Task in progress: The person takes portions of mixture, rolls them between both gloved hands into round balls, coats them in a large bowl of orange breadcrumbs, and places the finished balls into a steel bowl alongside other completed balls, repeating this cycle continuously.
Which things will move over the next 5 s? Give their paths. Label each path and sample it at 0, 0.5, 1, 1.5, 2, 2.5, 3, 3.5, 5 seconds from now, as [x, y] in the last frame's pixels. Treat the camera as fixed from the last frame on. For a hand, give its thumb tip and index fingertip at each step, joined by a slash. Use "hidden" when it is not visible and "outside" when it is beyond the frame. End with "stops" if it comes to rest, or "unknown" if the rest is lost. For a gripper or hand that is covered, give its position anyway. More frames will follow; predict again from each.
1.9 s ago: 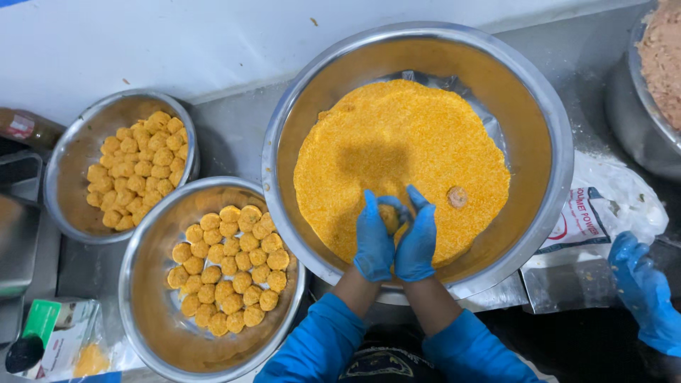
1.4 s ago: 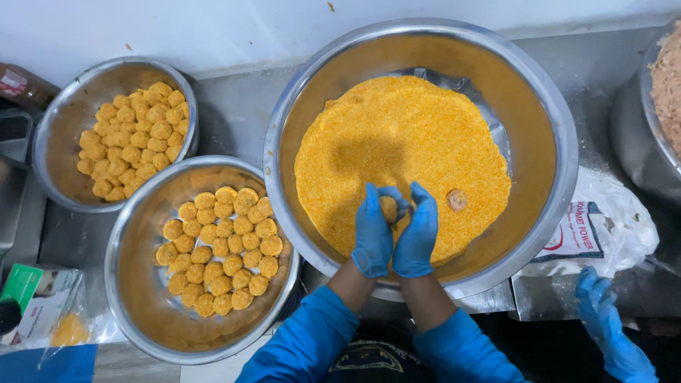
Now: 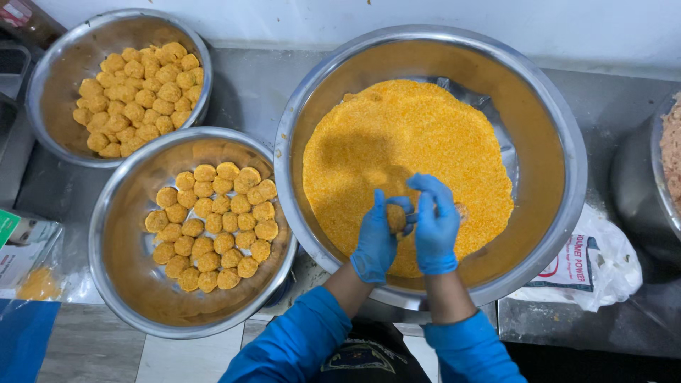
breadcrumb-coated ball: [395, 218] [369, 222] [396, 215] [392, 216] [392, 214] [357, 208] [356, 210] [349, 208] [382, 217]
left hand: [375, 193]/[404, 200] [361, 207]/[370, 204] [377, 204]/[395, 203] [376, 206]/[386, 198] [375, 197]/[398, 195] [349, 197]/[367, 195] [353, 199]/[371, 197] [347, 198]/[366, 196] [368, 201]/[384, 190]
right hand: [420, 195]/[416, 185] [400, 215]/[399, 210] [412, 201]/[392, 202] [415, 203]/[390, 203] [414, 198]/[391, 201] [400, 238]/[398, 225] [405, 243]/[402, 238] [411, 238]/[402, 232] [422, 193]/[397, 199]

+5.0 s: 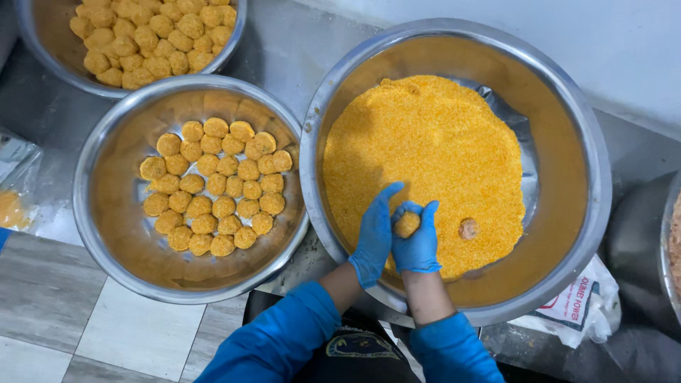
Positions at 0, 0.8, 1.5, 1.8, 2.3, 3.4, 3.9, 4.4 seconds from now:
breadcrumb-coated ball: [406, 224] [356, 210] [317, 199] [301, 194] stops
ball of meat mixture: [468, 229] [468, 229] [468, 229] [468, 229] hidden [445, 231] hidden hidden
left hand: [385, 202]/[401, 193] [359, 176]/[381, 187] [303, 173]/[309, 167] [388, 204]/[381, 189] [405, 219]/[407, 216] [398, 220]/[393, 214] [388, 193]/[405, 210] [395, 200]/[391, 209]
right hand: [435, 203]/[409, 204] [425, 212]/[419, 198] [392, 245]/[403, 225] [387, 223]/[410, 213] [468, 208]/[460, 217] [422, 231]/[432, 216] [410, 249]/[422, 228] [378, 245]/[391, 213]

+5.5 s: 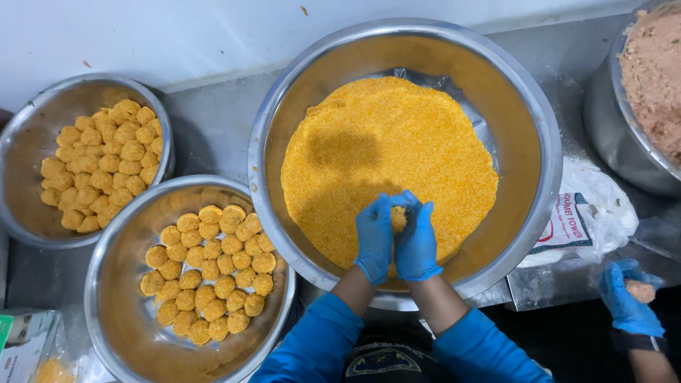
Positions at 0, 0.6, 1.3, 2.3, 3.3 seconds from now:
left hand: [380, 199]/[398, 199] [388, 205]/[403, 207] [370, 206]/[397, 199] [387, 216]/[405, 199] [394, 208]/[417, 208]
right hand: [422, 207]/[401, 200] [427, 208]/[399, 206] [406, 204]/[390, 209] [434, 201]/[402, 204] [446, 206]/[417, 203]

